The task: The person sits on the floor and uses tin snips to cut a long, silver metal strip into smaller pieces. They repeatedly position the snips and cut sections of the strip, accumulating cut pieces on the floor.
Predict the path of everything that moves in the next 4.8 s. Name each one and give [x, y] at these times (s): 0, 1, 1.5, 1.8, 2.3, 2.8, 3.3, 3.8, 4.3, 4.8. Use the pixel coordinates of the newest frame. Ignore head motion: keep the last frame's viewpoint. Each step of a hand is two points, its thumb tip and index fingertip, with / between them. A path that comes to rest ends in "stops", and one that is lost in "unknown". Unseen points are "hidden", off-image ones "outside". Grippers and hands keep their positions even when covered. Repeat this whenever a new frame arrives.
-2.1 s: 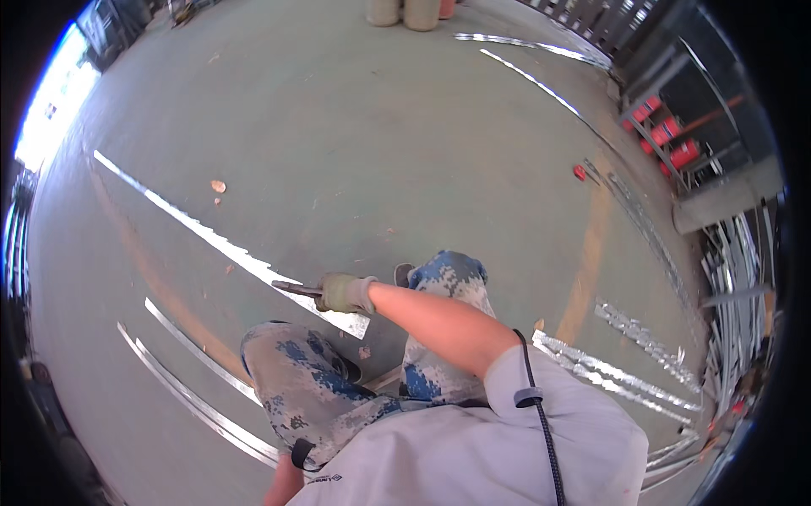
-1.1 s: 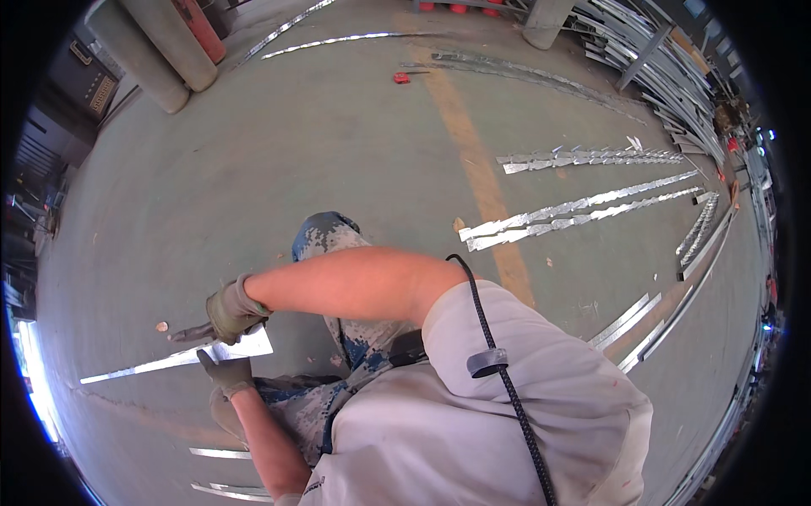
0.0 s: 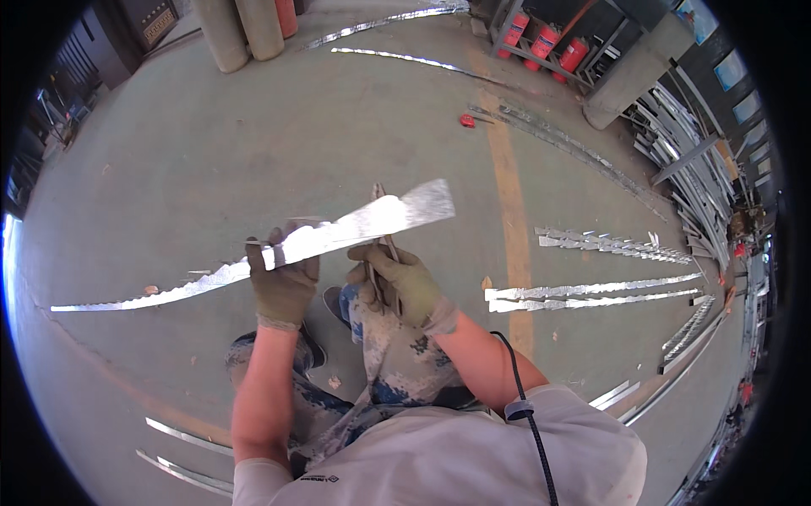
long jagged silver metal strip: [241, 271] [244, 293] [234, 299] [238, 293] [244, 291] [248, 289] [248, 289] [249, 288] [246, 291] [235, 293]
dark metal plier-like snips: [387, 243] [438, 296] [433, 315] [449, 303] [463, 297] [465, 290] [464, 291] [451, 300] [429, 307] [421, 317]
left hand: [248, 243]/[273, 233] [271, 246]/[296, 234] [273, 250]/[298, 238] [271, 249]/[296, 237] [276, 250]/[302, 237] [277, 251]/[305, 238] [277, 251]/[305, 238] [273, 253]/[291, 242] [270, 254]/[288, 244] [278, 249]/[302, 236]
right hand: [373, 250]/[354, 256] [427, 308]/[408, 304] [423, 337]/[411, 325] [436, 330]/[431, 319] [450, 323]/[453, 314] [455, 317]/[463, 301] [453, 313]/[457, 310] [438, 325]/[433, 333] [434, 341]/[407, 345] [412, 342]/[403, 339]

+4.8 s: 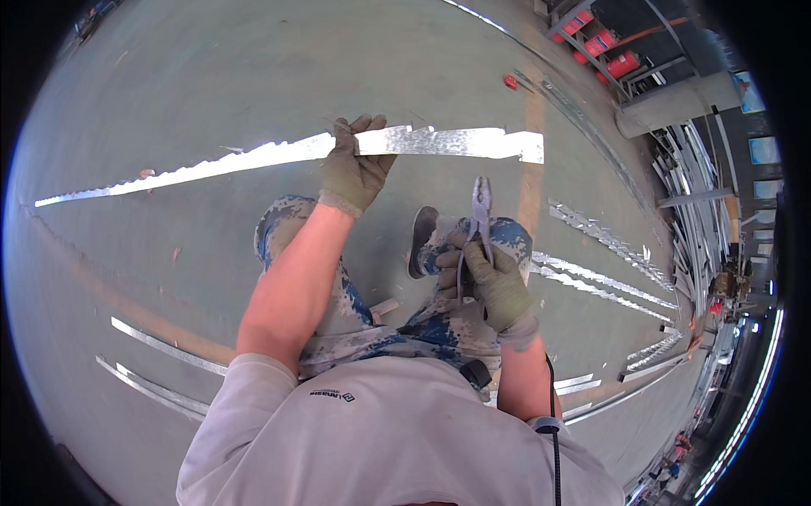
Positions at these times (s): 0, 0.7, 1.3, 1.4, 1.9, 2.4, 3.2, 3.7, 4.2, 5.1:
long jagged silver metal strip: [281, 153] [266, 155] [268, 154] [269, 154] [277, 152] [285, 155] [280, 155] [284, 153] [286, 152] [313, 152]
dark metal plier-like snips: [480, 220] [447, 200] [446, 197] [446, 198] [439, 198] [429, 193] [451, 199] [452, 197] [454, 198] [498, 182]
left hand: [335, 124]/[363, 119] [343, 123]/[375, 120] [344, 123]/[380, 119] [345, 122]/[381, 119] [340, 123]/[378, 121] [338, 126]/[370, 122] [343, 123]/[378, 119] [349, 123]/[383, 120] [355, 124]/[390, 121] [407, 121]/[439, 125]
right hand: [469, 241]/[451, 242] [436, 221]/[440, 214] [435, 219]/[442, 212] [432, 219]/[439, 215] [422, 220]/[414, 227] [436, 218]/[403, 221] [437, 219]/[432, 213] [431, 215]/[429, 220] [433, 220]/[433, 223] [494, 218]/[508, 209]

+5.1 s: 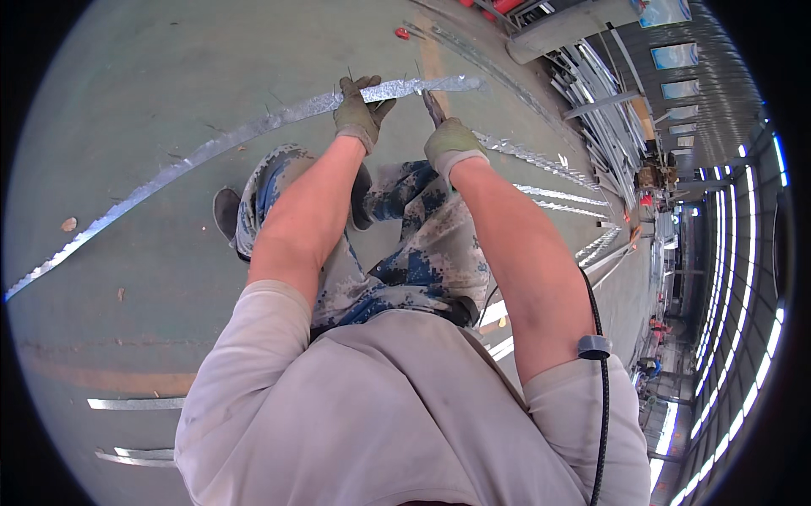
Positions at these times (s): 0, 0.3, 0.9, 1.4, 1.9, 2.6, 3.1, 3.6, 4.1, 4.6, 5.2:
long jagged silver metal strip: [253, 129] [250, 133] [260, 132] [268, 131] [267, 133] [271, 133] [273, 133] [271, 135] [259, 144] [224, 167] [256, 137]
dark metal plier-like snips: [436, 114] [442, 119] [441, 122] [440, 122] [435, 118] [436, 137] [436, 128] [417, 154] [415, 148] [425, 109] [491, 96]
left hand: [343, 79]/[370, 78] [340, 79]/[370, 76] [341, 84]/[369, 82] [351, 86]/[377, 86] [334, 87]/[363, 83] [334, 92]/[360, 87] [333, 92]/[360, 89] [340, 91]/[369, 88] [350, 92]/[383, 93] [360, 101]/[389, 105] [293, 103]/[303, 85]
right hand: [441, 144]/[449, 135] [443, 141]/[453, 135] [440, 145]/[449, 141] [443, 145]/[453, 137] [448, 141]/[452, 133] [444, 146]/[418, 142] [441, 137]/[416, 134] [423, 162]/[401, 160] [414, 143]/[396, 144] [413, 99]/[411, 100] [484, 93]/[472, 85]

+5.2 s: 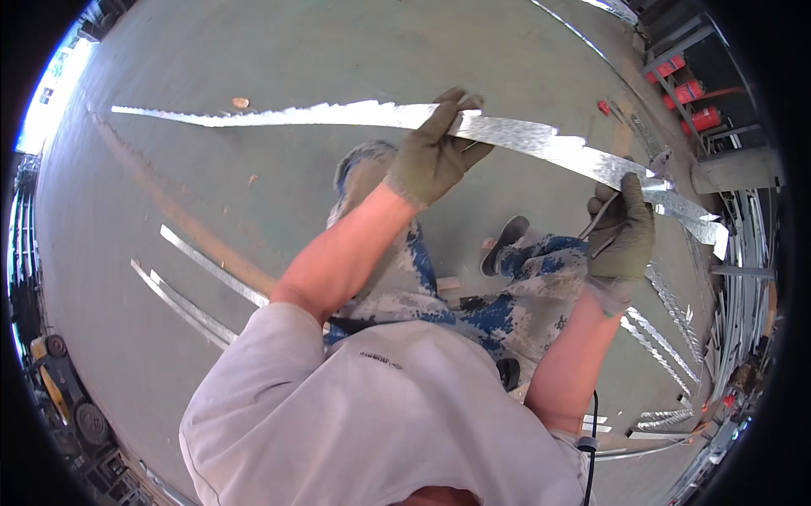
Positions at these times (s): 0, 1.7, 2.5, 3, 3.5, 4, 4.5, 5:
long jagged silver metal strip: [405, 116] [492, 164] [506, 173] [504, 176] [506, 177] [511, 178] stops
dark metal plier-like snips: [637, 187] [585, 280] [576, 267] stops
left hand: [448, 103]/[464, 92] [515, 154]/[536, 153] [579, 194]/[595, 197] stops
right hand: [631, 179]/[624, 168] [572, 286]/[570, 271] [564, 287]/[577, 265] [568, 284]/[580, 267] [566, 285]/[576, 270] [567, 282]/[570, 274] [568, 283]/[572, 279] [568, 281]/[557, 283]

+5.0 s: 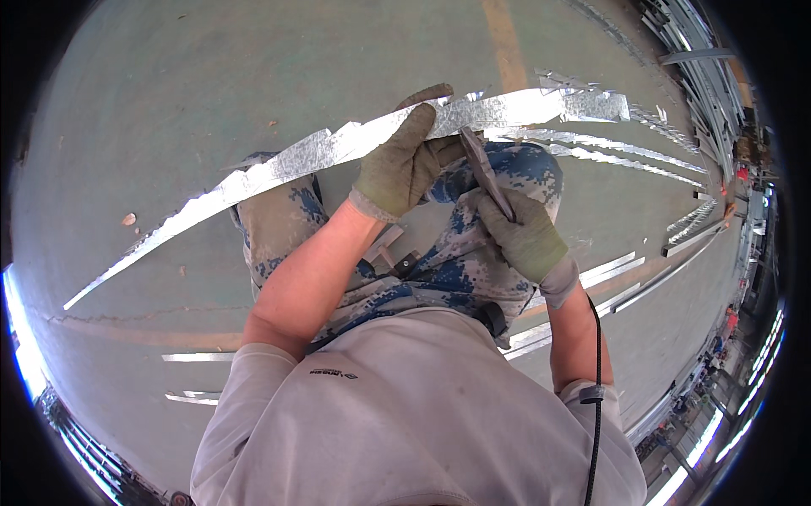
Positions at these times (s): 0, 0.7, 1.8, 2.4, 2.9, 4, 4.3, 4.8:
long jagged silver metal strip: [327, 149] [331, 147] [324, 144] [325, 141] [287, 133] [297, 142] [304, 140] [307, 138]
dark metal plier-like snips: [485, 173] [472, 176] [488, 171] [493, 166] [477, 148] [479, 149] [476, 191] [488, 128]
left hand: [421, 107]/[448, 89] [419, 109]/[439, 91] [420, 106]/[445, 87] [432, 103]/[449, 89] [441, 111]/[446, 100] [373, 101]/[393, 84] stops
right hand: [479, 203]/[471, 206] [476, 202]/[443, 211] [472, 207]/[462, 186] [472, 193]/[469, 190] [474, 184]/[489, 169] [474, 182]/[495, 156] [469, 226]/[461, 212] [483, 156]/[470, 149]

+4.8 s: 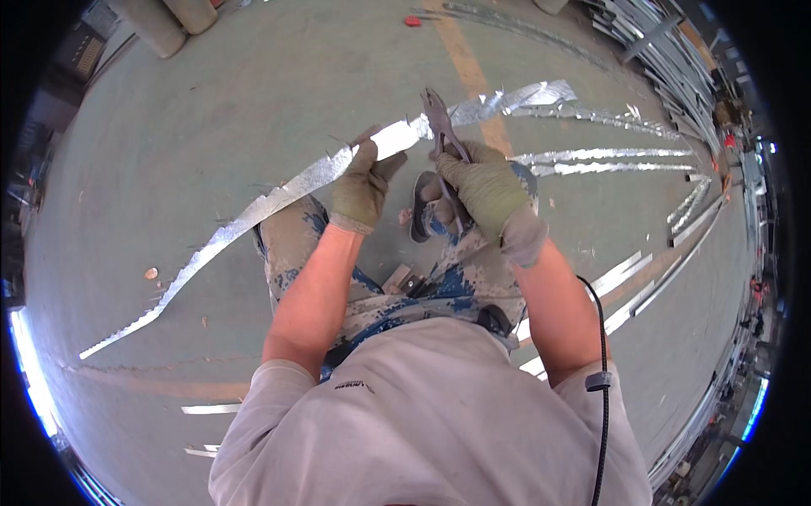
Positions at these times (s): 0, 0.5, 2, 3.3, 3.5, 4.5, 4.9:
long jagged silver metal strip: [314, 177] [313, 176] [299, 181] [283, 196] stops
dark metal plier-like snips: [444, 133] [455, 126] [446, 191] [382, 200] [384, 196] [385, 200] [383, 203]
left hand: [366, 143]/[376, 131] [363, 144]/[374, 130] [315, 155]/[328, 139] [325, 151]/[344, 132] [326, 150]/[345, 132] [325, 152]/[347, 133] [301, 155]/[353, 136]
right hand: [442, 152]/[437, 155] [448, 153]/[437, 165] [448, 213]/[437, 221] [391, 226]/[393, 204] [391, 223]/[396, 199] [381, 231]/[388, 227] [377, 233]/[384, 239]

